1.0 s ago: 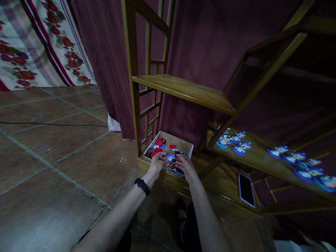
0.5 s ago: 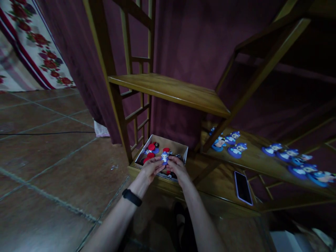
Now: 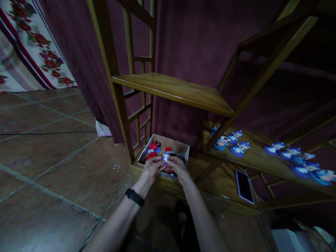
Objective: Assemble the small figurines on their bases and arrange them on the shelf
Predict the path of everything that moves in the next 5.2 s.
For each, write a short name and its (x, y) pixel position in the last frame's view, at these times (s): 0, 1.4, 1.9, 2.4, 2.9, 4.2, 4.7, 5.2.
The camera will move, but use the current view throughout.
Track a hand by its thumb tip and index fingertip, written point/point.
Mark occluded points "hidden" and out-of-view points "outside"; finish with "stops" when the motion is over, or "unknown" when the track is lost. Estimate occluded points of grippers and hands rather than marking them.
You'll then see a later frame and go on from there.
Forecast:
left hand: (166, 162)/(162, 158) (164, 163)/(163, 163) (164, 161)/(164, 162) (163, 160)/(162, 159) (162, 160)/(162, 157) (162, 159)/(161, 156) (169, 160)/(170, 161) (168, 162)/(170, 160)

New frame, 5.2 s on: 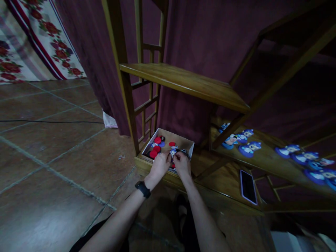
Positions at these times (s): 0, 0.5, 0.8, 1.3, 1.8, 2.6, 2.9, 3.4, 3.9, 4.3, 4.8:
left hand: (173, 157)/(174, 154) (171, 160)/(176, 149) (171, 161)/(178, 152) (173, 163)/(181, 154) (172, 159)/(177, 150) (171, 153)/(172, 149) (171, 153)/(173, 149) (171, 155)/(172, 148) (170, 154)/(169, 149) (170, 154)/(168, 151) (170, 153)/(168, 152)
right hand: (175, 156)/(173, 156) (173, 154)/(172, 151) (176, 152)/(175, 151) (179, 154)/(177, 153) (179, 152)/(177, 152) (178, 151)/(177, 148) (178, 152)/(177, 149) (176, 154)/(176, 150) stops

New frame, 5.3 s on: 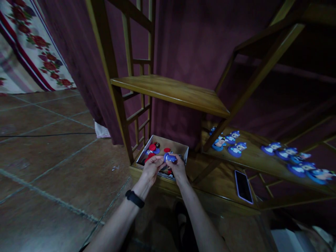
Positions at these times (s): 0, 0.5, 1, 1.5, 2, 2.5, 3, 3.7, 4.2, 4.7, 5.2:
small white and purple figurine on a purple base: (170, 159) (164, 159) (157, 159) (156, 157) (160, 158) (162, 158) (162, 160) stops
left hand: (164, 160)/(163, 158) (161, 158)/(159, 155) (155, 156)/(155, 155) (155, 158)/(155, 155) (159, 162)/(158, 158) (162, 163)/(162, 159) (165, 163)/(164, 161) (166, 163)/(166, 161) (165, 163)/(163, 159) (162, 159)/(163, 159) (162, 159)/(162, 159)
right hand: (167, 161)/(169, 157) (163, 162)/(163, 156) (156, 162)/(158, 157) (159, 160)/(159, 158) (164, 159)/(162, 159) (164, 160)/(164, 158) (163, 162)/(162, 160) (166, 162)/(164, 161) (165, 162)/(164, 161) (168, 158)/(166, 158) (169, 159)/(168, 159)

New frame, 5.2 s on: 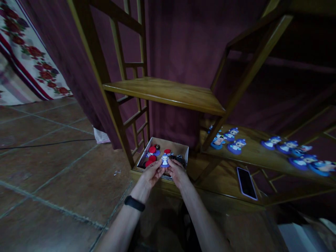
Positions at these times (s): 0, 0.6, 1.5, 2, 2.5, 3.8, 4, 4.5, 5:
left hand: (162, 161)/(162, 160) (162, 162)/(162, 161) (165, 164)/(163, 161) (165, 164)/(163, 160) (166, 161)/(165, 157) (165, 161)/(165, 162) (166, 163)/(166, 163) (172, 167)/(169, 159) (169, 168)/(169, 158)

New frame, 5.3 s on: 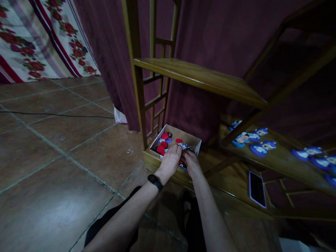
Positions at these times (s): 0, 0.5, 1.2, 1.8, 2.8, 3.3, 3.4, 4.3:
small white and purple figurine on a purple base: (183, 148) (182, 148) (180, 146) (181, 142) (183, 142) (182, 144) (183, 145) (180, 149)
left hand: (178, 155)/(182, 153) (181, 155)/(184, 151) (180, 153)/(181, 145) (177, 145)/(180, 146) (182, 149)/(180, 139) (185, 152)/(181, 143) (186, 153)/(181, 144) (181, 147)/(180, 146)
right hand: (181, 152)/(179, 151) (182, 151)/(181, 151) (182, 151)/(182, 150) (188, 147)/(186, 145) (185, 147)/(184, 144) (185, 147)/(183, 144) (185, 146)/(183, 144) (182, 148)/(179, 145)

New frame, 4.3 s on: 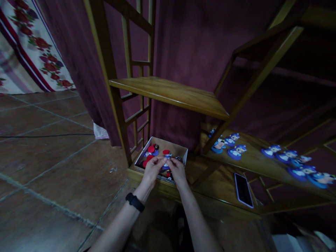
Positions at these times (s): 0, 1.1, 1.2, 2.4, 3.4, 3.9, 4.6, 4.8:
left hand: (166, 160)/(166, 159) (166, 160)/(166, 160) (166, 160)/(166, 160) (167, 163)/(165, 163) (165, 160)/(165, 163) (166, 162)/(166, 165) (167, 166)/(168, 163) (167, 167)/(169, 163)

